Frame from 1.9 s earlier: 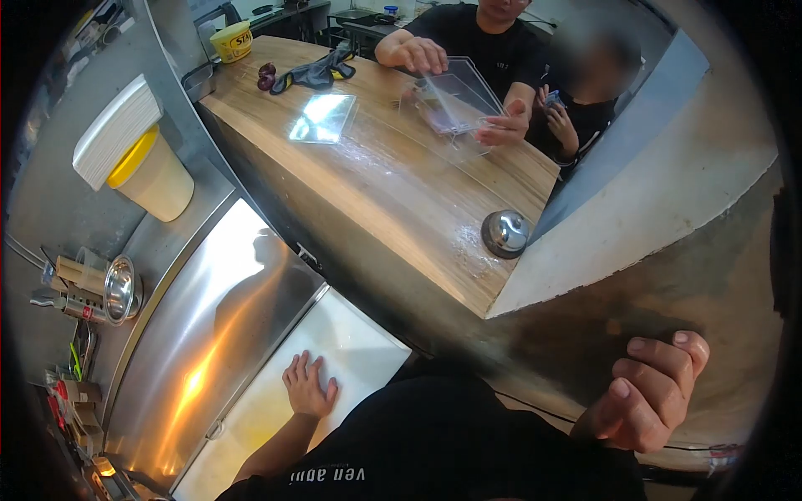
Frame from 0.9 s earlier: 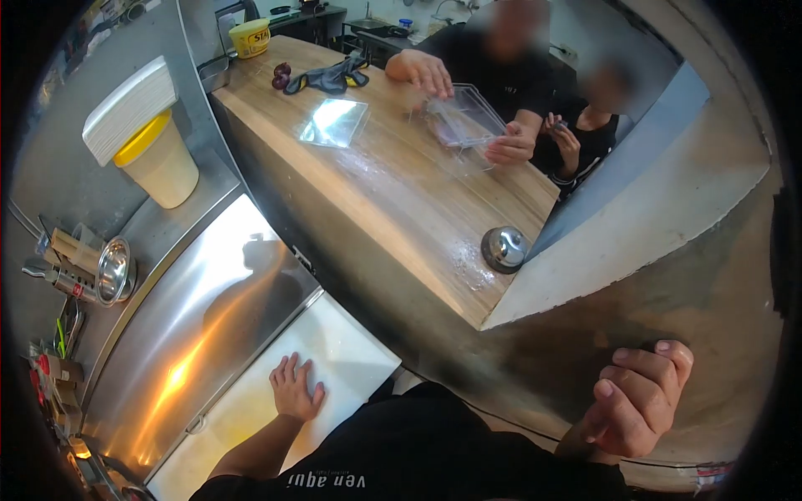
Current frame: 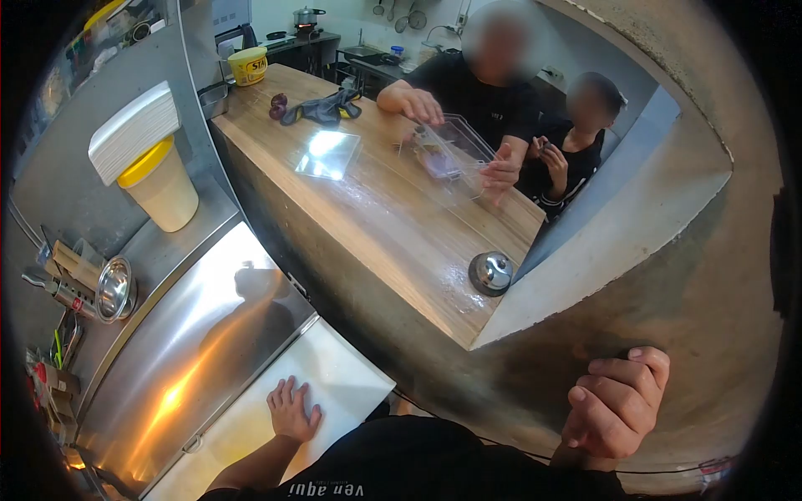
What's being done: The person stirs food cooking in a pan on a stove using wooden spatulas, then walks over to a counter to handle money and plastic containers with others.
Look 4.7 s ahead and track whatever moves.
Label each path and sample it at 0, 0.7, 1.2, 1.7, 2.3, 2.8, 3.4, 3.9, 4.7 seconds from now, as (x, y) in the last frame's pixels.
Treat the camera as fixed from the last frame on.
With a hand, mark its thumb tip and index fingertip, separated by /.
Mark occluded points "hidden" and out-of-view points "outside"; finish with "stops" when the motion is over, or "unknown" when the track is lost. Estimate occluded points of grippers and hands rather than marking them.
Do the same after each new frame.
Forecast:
right hand: (557, 432)/(582, 392) (560, 433)/(579, 390) (550, 430)/(574, 387) (567, 400)/(570, 389) (572, 391)/(561, 389) (571, 391)/(560, 388) (571, 390)/(559, 387) (569, 392)/(559, 388) (559, 424)/(569, 411)

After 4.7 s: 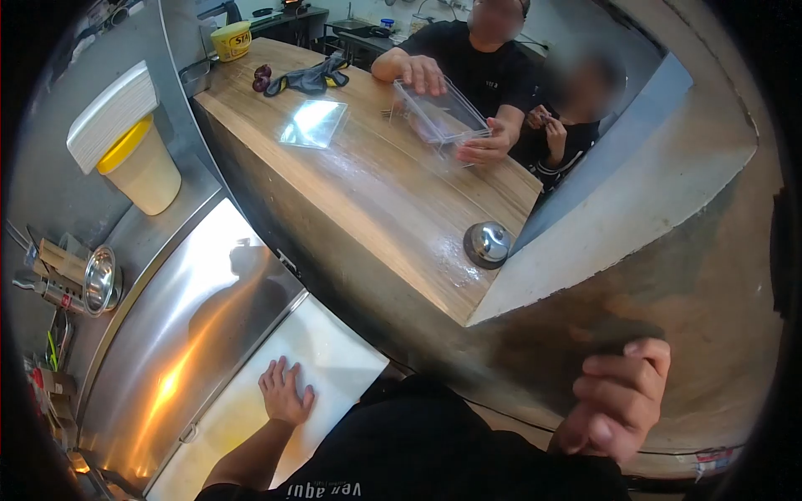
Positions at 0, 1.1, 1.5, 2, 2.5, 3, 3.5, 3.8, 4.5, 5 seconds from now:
right hand: (567, 413)/(579, 400) (584, 425)/(669, 490) (598, 425)/(682, 488) (602, 425)/(657, 437) (598, 421)/(670, 468) (556, 391)/(556, 395) (553, 387)/(552, 389) (550, 381)/(547, 385) (541, 377)/(543, 379) (534, 388)/(543, 376)

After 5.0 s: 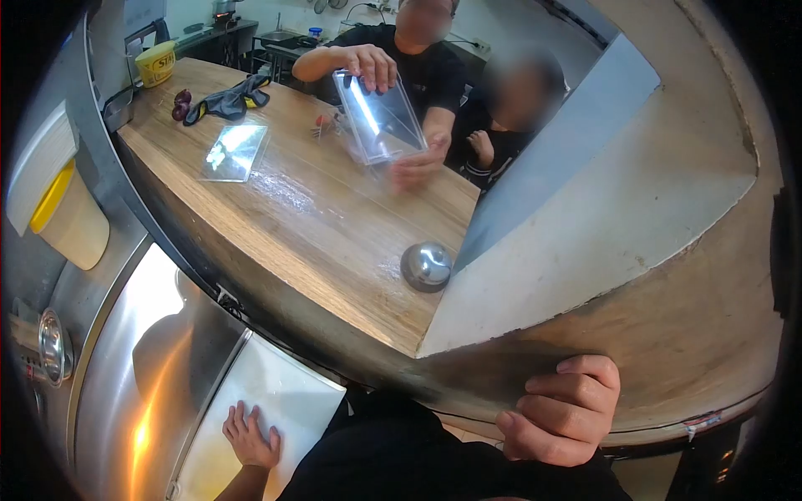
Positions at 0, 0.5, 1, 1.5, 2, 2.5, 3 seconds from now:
right hand: (498, 430)/(506, 418) (493, 439)/(501, 418) (485, 449)/(499, 415) (488, 446)/(498, 416) (485, 442)/(495, 418) (483, 438)/(495, 416) (501, 446)/(502, 428)

